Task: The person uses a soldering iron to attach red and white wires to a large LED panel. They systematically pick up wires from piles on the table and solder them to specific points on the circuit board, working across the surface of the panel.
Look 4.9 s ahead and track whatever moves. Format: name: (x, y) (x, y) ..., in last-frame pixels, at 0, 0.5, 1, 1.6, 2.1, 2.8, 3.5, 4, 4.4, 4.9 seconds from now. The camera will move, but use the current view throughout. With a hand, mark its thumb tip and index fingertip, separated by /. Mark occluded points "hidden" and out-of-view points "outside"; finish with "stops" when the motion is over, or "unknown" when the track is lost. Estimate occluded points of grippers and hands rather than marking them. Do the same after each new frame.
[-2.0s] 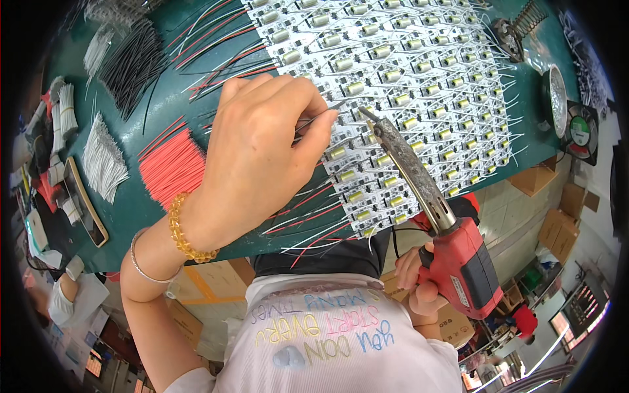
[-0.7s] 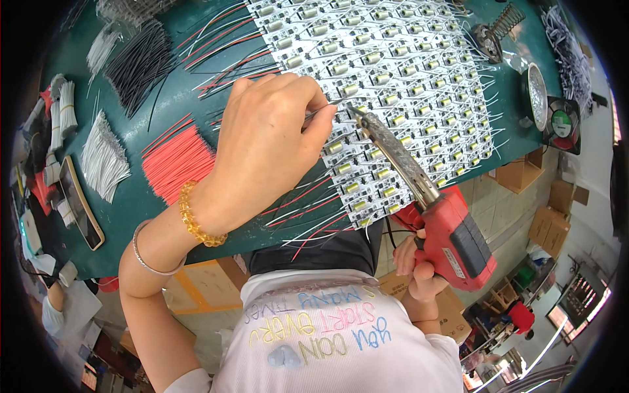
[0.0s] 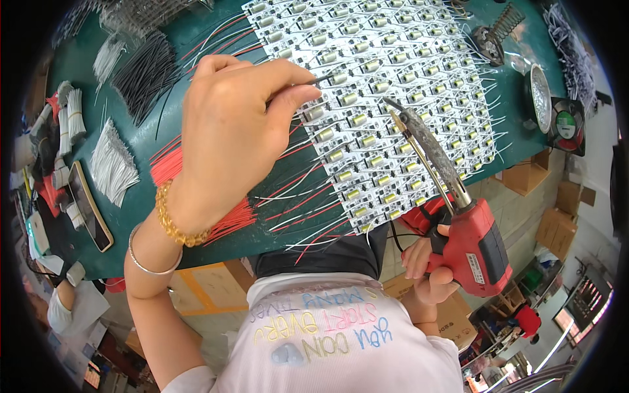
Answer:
red soldering gun: (468, 222) (447, 213) (450, 215) (468, 206) (474, 199) (485, 195) (466, 197) (445, 196) (445, 200) (469, 204)
small bunch of black wires: (305, 84) (295, 112) (295, 112) (292, 63) (343, 56) (271, 81) (282, 70) (287, 94) (287, 93) (305, 73)
left hand: (301, 91)/(294, 86) (316, 106)/(303, 108) (321, 105)/(303, 109) (292, 70)/(286, 68) (344, 70)/(332, 60) (278, 93)/(266, 88) (298, 70)/(281, 73) (303, 86)/(292, 88) (303, 89)/(287, 91) (282, 63)/(279, 61)
right hand: (448, 283)/(441, 219) (413, 280)/(421, 223) (413, 277)/(419, 226) (436, 271)/(436, 209) (454, 261)/(441, 198) (458, 254)/(446, 197) (433, 264)/(431, 200) (417, 268)/(419, 208) (409, 267)/(420, 211) (425, 273)/(445, 204)

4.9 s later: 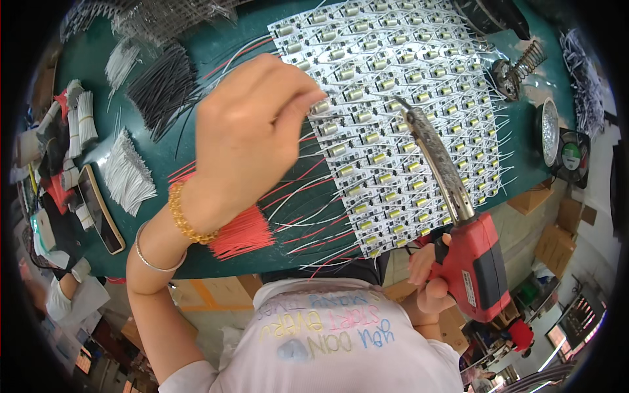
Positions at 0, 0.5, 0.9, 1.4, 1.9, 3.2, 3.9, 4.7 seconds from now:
red soldering gun: (470, 236) (484, 226) (499, 218) (470, 217) (467, 218) (466, 212) (590, 210) (520, 197)
small bunch of black wires: (332, 104) (352, 86) (285, 82) (310, 101) (314, 101) (309, 103) hidden hidden
left hand: (311, 95)/(308, 93) (369, 89)/(362, 86) (314, 89)/(304, 89) (321, 94)/(310, 94) (321, 95)/(312, 94) (322, 97)/(309, 95) (339, 44)/(335, 50) (316, 79)/(302, 80)
right hand: (424, 296)/(448, 232) (438, 284)/(467, 227) (466, 277)/(474, 213) (419, 282)/(440, 219) (418, 277)/(437, 219) (434, 255)/(449, 212) (572, 233)/(570, 227) (494, 272)/(493, 203)

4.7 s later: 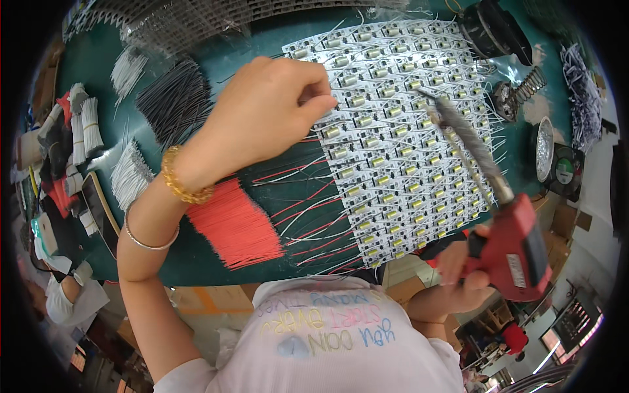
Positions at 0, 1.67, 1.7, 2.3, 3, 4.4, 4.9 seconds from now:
red soldering gun: (511, 216) (489, 206) (489, 206) (487, 213) (497, 207) (459, 169) (460, 174)
second small bunch of black wires: hidden hidden hidden (187, 101) (307, 67) (317, 81) (317, 82)
left hand: (327, 101)/(313, 100) (187, 102)/(182, 94) (184, 106)/(180, 99) (186, 102)/(179, 99) (308, 71)/(300, 71) (323, 82)/(310, 81) (327, 82)/(313, 84)
right hand: (483, 284)/(486, 221) (465, 271)/(461, 213) (465, 271)/(461, 212) (460, 267)/(460, 220) (464, 273)/(465, 213) (440, 239)/(446, 195) (430, 241)/(443, 203)

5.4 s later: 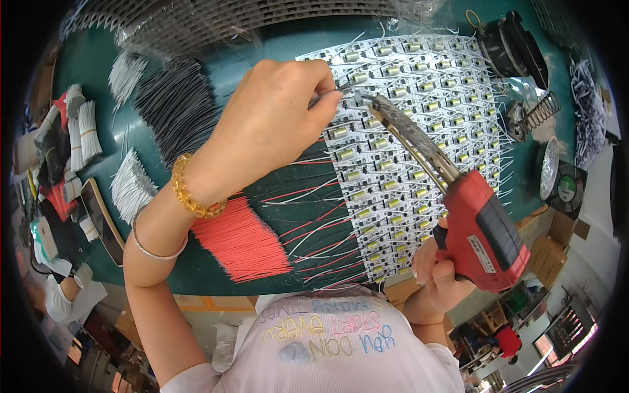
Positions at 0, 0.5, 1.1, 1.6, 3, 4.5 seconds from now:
red soldering gun: (470, 194) (499, 183) (498, 185) (525, 215) (524, 187) (466, 181)
second small bunch of black wires: (324, 95) (322, 90) (347, 51) (349, 62) (309, 84) (308, 103)
left hand: (335, 96)/(320, 96) (333, 95)/(318, 93) (363, 54)/(352, 59) (364, 68)/(350, 75) (317, 91)/(307, 96) (323, 95)/(310, 104)
right hand: (438, 263)/(448, 216) (496, 237)/(469, 196) (490, 235)/(466, 196) (504, 266)/(493, 221) (501, 273)/(488, 192) (461, 265)/(443, 206)

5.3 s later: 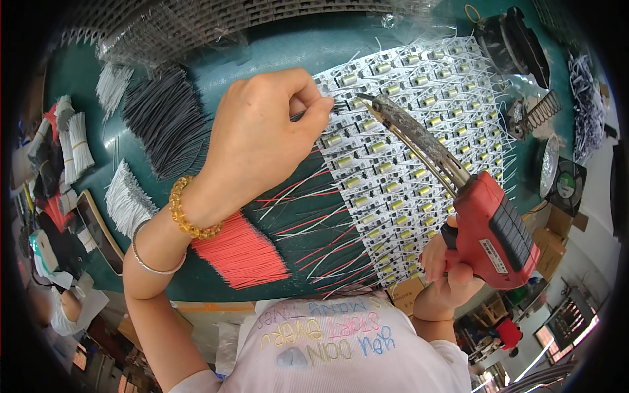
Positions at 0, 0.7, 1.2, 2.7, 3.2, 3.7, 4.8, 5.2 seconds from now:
red soldering gun: (480, 196) (514, 202) (523, 192) (485, 166) (520, 220) (513, 239) (517, 205) (474, 171)
second small bunch of black wires: (310, 111) (258, 40) (309, 72) (305, 81) (178, 79) hidden hidden hidden
small bunch of white wires: hidden hidden hidden hidden hidden (122, 202) (298, 79) (289, 83)
left hand: (326, 103)/(310, 112) (277, 51)/(265, 63) (322, 68)/(306, 78) (314, 77)/(296, 82) (170, 83)/(164, 77) (123, 205)/(115, 193) (305, 84)/(286, 84) (301, 84)/(283, 91)
right hand: (466, 279)/(454, 210) (494, 277)/(484, 209) (502, 273)/(488, 199) (456, 249)/(464, 196) (501, 278)/(489, 219) (491, 289)/(485, 236) (480, 302)/(486, 218) (470, 266)/(451, 198)

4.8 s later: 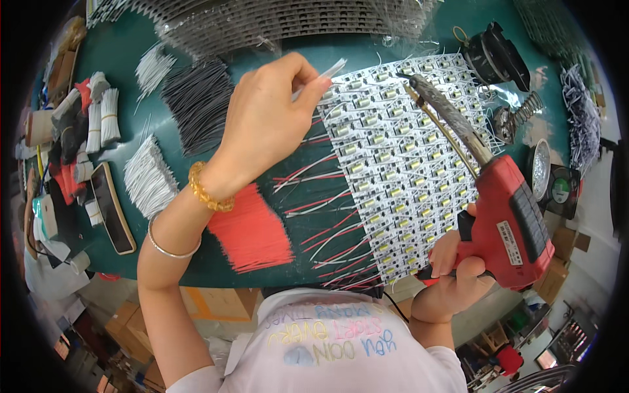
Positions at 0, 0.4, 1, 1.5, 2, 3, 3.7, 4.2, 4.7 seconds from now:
red soldering gun: (501, 182) (460, 158) (459, 159) (471, 169) (485, 195) (461, 192) (489, 218) (455, 212) (458, 214)
small bunch of white wires: (316, 82) (309, 86) (311, 87) (309, 88) (315, 105) (322, 112) (322, 127) (325, 133) hidden
left hand: (322, 85)/(307, 86) (319, 87)/(303, 92) (321, 89)/(303, 93) (319, 89)/(303, 95) (330, 104)/(323, 100) (334, 109)/(318, 112) (336, 121)/(326, 118) (336, 131)/(322, 131) unknown
right hand: (477, 267)/(477, 204) (462, 230)/(443, 189) (455, 227)/(443, 190) (459, 244)/(453, 200) (473, 264)/(461, 214) (437, 259)/(445, 215) (464, 280)/(463, 230) (445, 279)/(451, 230) (445, 278)/(449, 231)

